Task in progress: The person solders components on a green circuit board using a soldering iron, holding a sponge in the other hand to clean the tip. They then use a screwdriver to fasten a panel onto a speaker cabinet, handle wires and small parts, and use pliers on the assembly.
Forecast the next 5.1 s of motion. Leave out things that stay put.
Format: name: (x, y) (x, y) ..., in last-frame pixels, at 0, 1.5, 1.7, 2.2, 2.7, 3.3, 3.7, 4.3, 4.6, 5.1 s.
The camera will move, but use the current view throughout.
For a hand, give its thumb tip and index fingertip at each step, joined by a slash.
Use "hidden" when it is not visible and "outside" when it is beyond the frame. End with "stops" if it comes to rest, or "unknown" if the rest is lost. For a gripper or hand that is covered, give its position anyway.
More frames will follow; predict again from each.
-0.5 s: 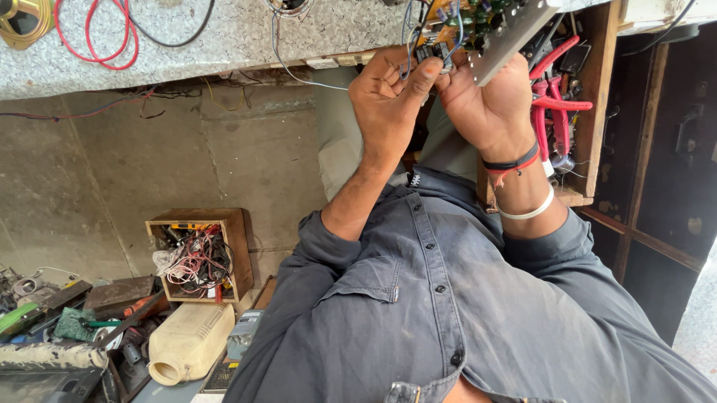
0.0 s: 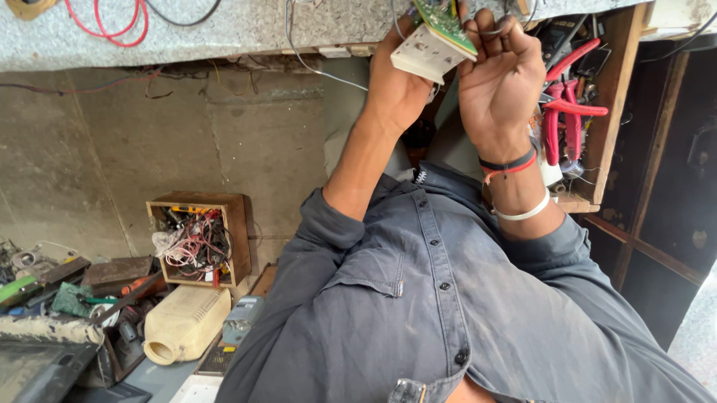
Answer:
circuit board with metal heat sink: (437, 36) (378, 28) (381, 28) (399, 31) (459, 23) (470, 22) (495, 17) (491, 15) (490, 12) (464, 7)
left hand: (407, 3)/outside outside (367, 2)/outside (377, 31)/outside (453, 70)/(395, 23) (446, 54)/(374, 11) (466, 55)/(486, 28) (479, 44)/(493, 28) (479, 61)/(486, 30) (465, 51)/(468, 29)
right hand: (521, 29)/(504, 27) (450, 30)/(454, 23) (467, 27)/(467, 10) (598, 14)/(586, 2) outside (490, 56)/(499, 53) (499, 66)/(503, 69) (502, 65)/(498, 60) (492, 66)/(488, 62) (477, 65)/(480, 59)

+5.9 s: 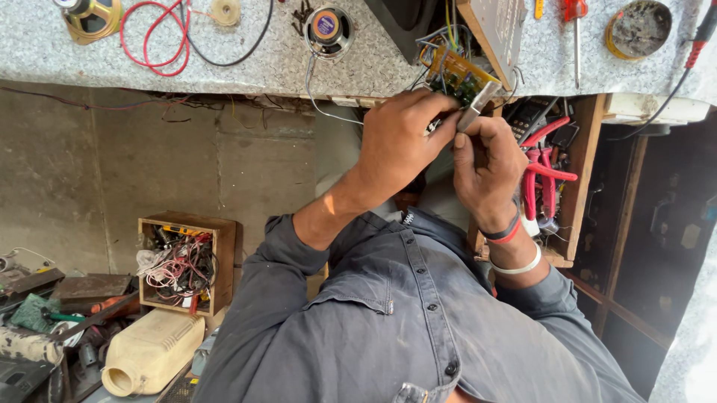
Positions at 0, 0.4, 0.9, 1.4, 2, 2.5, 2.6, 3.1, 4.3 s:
circuit board with metal heat sink: (457, 85) (448, 93) (455, 95) (452, 97) (454, 114) (449, 121) (453, 121) (451, 115) (435, 111)
large red-handled combination pliers: (539, 174) (539, 174) (539, 174) (539, 174) (539, 174) (559, 211) (570, 229) (508, 212) (453, 188)
left hand: (457, 119)/(453, 109) (440, 122)/(437, 103) (449, 115)/(437, 107) (443, 143)/(398, 79) (461, 143)/(424, 90) (460, 134)/(433, 86) (460, 134)/(434, 85) (454, 128)/(433, 85) (453, 128)/(413, 79)
right hand: (460, 131)/(467, 129) (445, 137)/(457, 128) (447, 139)/(460, 135) (452, 139)/(453, 140) (514, 197)/(569, 176) (557, 243)/(582, 208) (573, 254)/(578, 223) (493, 260)/(472, 213) (462, 222)/(415, 187)

